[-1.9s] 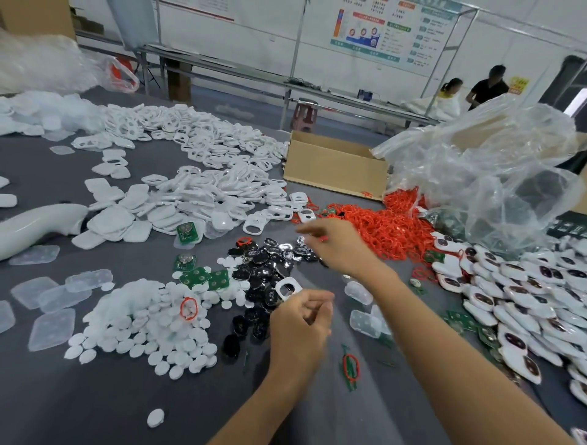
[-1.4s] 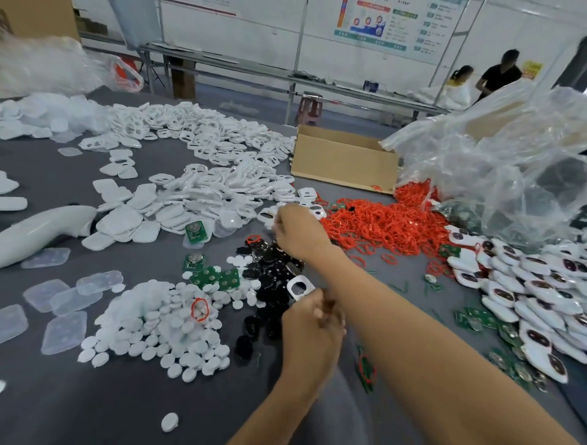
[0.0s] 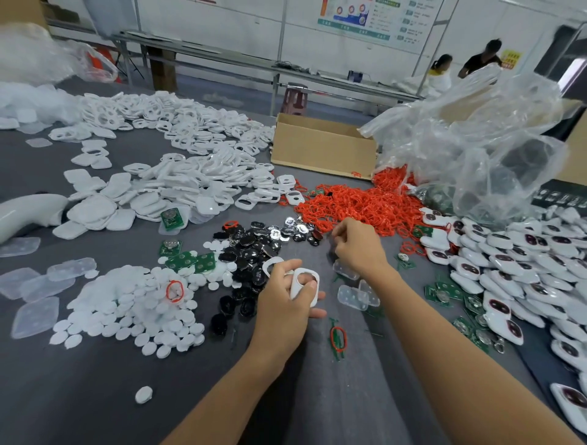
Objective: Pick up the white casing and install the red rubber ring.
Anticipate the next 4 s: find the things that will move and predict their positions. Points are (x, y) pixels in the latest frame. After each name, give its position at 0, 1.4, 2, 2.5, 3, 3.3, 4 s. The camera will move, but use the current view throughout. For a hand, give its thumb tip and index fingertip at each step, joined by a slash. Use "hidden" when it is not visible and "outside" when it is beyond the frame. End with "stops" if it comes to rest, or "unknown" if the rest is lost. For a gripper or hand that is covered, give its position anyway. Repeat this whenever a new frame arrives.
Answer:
white plastic casing: (305, 285) (295, 288) (301, 291) (314, 283) (320, 292) (318, 294) (327, 291)
left hand: (311, 280)/(306, 259) (321, 273)/(325, 278) (333, 276)/(335, 275) (326, 286)/(318, 262) (327, 275)/(336, 271) (317, 274)/(337, 272) (324, 274)/(345, 274)
right hand: (345, 238)/(336, 236) (328, 284)/(336, 266) (338, 266)/(334, 259) (330, 277)/(334, 260) (326, 287)/(322, 270) (322, 292)/(321, 276) (327, 279)/(319, 264)

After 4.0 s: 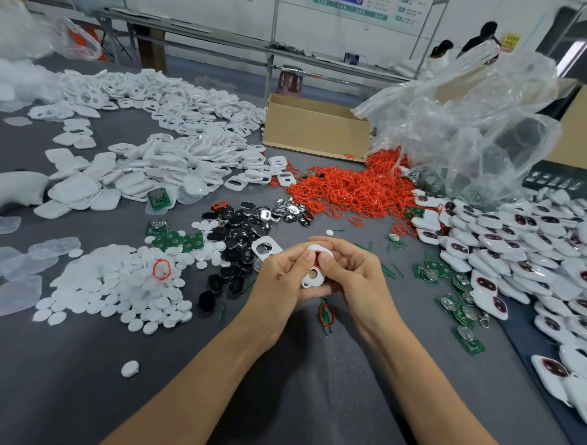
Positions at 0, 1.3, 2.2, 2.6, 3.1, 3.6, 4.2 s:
white plastic casing: (315, 266) (309, 257) (306, 262) stops
red rubber ring: hidden (325, 239) (316, 253) (309, 252) (312, 250) hidden hidden
left hand: (312, 251)/(334, 251) (303, 246)/(313, 250) (308, 246)/(326, 248) (308, 245)/(327, 247) (304, 244)/(320, 245) stops
right hand: (316, 257)/(307, 242) (327, 252)/(323, 249) (315, 263)/(314, 244) (313, 260)/(312, 242) (315, 260)/(310, 242) (309, 262)/(310, 245) (304, 258)/(307, 246)

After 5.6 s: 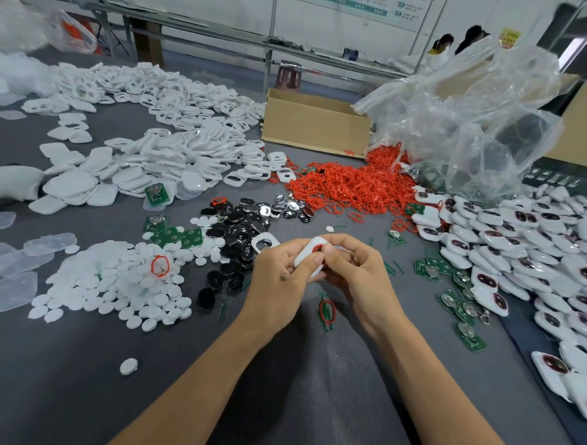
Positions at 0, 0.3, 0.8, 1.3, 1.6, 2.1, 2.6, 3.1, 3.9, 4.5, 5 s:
white plastic casing: (311, 256) (311, 258) (309, 253) (314, 263) (298, 263) (296, 263) (297, 260) (302, 266) (302, 262) (300, 262) (317, 257)
red rubber ring: (317, 249) (317, 249) (313, 242) (313, 254) (298, 258) (296, 256) (297, 253) hidden hidden hidden (311, 246)
black oval lens: hidden hidden hidden hidden hidden (315, 213) (322, 243) (306, 256) (303, 252) (303, 252) (310, 246)
left hand: (319, 254)/(335, 242) (319, 253)/(334, 243) (303, 241)/(324, 240) (318, 265)/(326, 254) (298, 257)/(310, 259) (296, 261)/(306, 256) (301, 260)/(306, 251) (311, 267)/(320, 253) (306, 255)/(316, 249) (302, 256)/(315, 249) (309, 260)/(313, 238)
right hand: (321, 248)/(311, 243) (319, 248)/(312, 247) (318, 248)/(317, 234) (339, 251)/(326, 238) (318, 217)/(317, 205) (326, 220)/(317, 211) (328, 251)/(321, 237) (314, 263)/(306, 243) (317, 256)/(307, 246) (312, 260)/(305, 246) (320, 255)/(315, 245)

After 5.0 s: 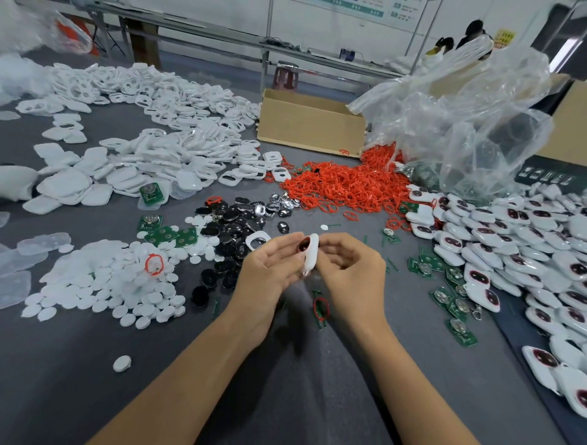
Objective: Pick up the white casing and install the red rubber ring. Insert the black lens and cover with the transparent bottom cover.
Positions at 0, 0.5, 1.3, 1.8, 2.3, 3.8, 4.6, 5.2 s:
white plastic casing: (311, 254) (307, 253) (305, 256) (314, 256) (304, 258) (302, 267) stops
black oval lens: (304, 244) (305, 243) (302, 248) (315, 249) (303, 265) (294, 261) stops
left hand: (303, 257)/(307, 236) (305, 259)/(306, 235) (302, 259)/(306, 242) (304, 246)/(317, 246) (301, 256)/(314, 249) (294, 270)/(300, 259) (299, 268)/(307, 256) (301, 269)/(307, 259)
right hand: (314, 253)/(309, 243) (312, 253)/(308, 243) (315, 249)/(302, 248) (324, 249)/(306, 247) (310, 266)/(300, 255) (252, 215)/(252, 216) (318, 267)/(313, 266) (316, 267)/(315, 267)

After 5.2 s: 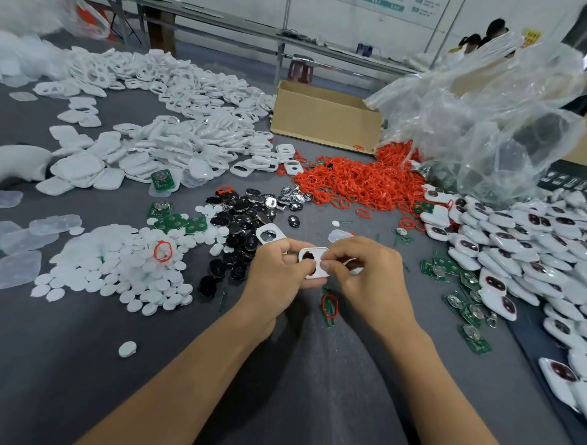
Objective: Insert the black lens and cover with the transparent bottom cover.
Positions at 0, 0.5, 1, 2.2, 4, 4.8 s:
white plastic casing: (314, 262) (311, 262) (306, 263) (307, 256) hidden (299, 250)
black oval lens: (307, 258) (303, 257) (299, 260) (305, 249) hidden (293, 246)
transparent plastic cover: (28, 241) (28, 241) (28, 241) (28, 241) (2, 234) (267, 171)
transparent plastic cover: (18, 269) (18, 269) (18, 269) (18, 269) (18, 269) (209, 251)
left hand: (311, 265)/(318, 254) (313, 264)/(315, 255) (307, 264)/(317, 252) (296, 255)/(307, 250) unknown
right hand: (326, 263)/(326, 263) (325, 262)/(325, 252) (316, 263)/(318, 270) (360, 248)/(350, 245) (28, 250)/(18, 224) (268, 174)/(280, 174)

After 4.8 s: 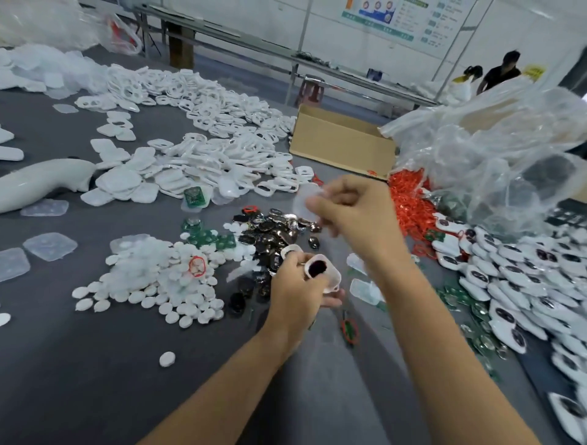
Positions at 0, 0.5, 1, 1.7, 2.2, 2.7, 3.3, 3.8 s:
white plastic casing: (323, 273) (322, 269) (323, 273) (330, 280) (340, 285) (337, 276) (322, 272) (316, 265)
black oval lens: (317, 268) (317, 264) (316, 269) (324, 278) (334, 281) (330, 274) hidden hidden
transparent plastic cover: (308, 202) (381, 259) (383, 272) (351, 279) (343, 286) (340, 277) (325, 273) (319, 266)
transparent plastic cover: (243, 270) (244, 286) stops
left hand: (321, 278)/(320, 265) (323, 275)/(327, 259) (327, 282)/(324, 260) (340, 299)/(345, 271) (349, 305)/(352, 278) (339, 290)/(348, 266) (327, 284)/(329, 258) (324, 267)/(324, 252)
right hand: (304, 202)/(316, 204) (377, 264)/(375, 258) (371, 276)/(365, 256) (351, 280)/(359, 259) (342, 286)/(363, 248) (341, 277)/(356, 244) (398, 291)/(373, 249) (372, 296)/(357, 293)

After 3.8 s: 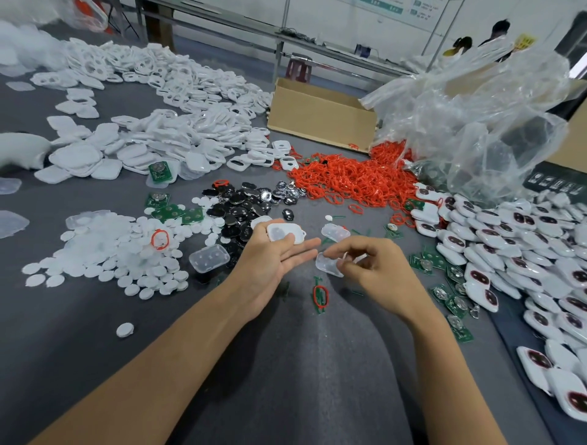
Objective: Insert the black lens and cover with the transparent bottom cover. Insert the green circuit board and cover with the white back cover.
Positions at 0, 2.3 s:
white plastic casing: (285, 234) (295, 244)
transparent plastic cover: (284, 233) (295, 244)
green circuit board: (193, 215) (312, 243)
left hand: (293, 236)/(294, 221) (317, 251)/(312, 236)
right hand: (342, 262)/(324, 259) (321, 251)/(321, 244)

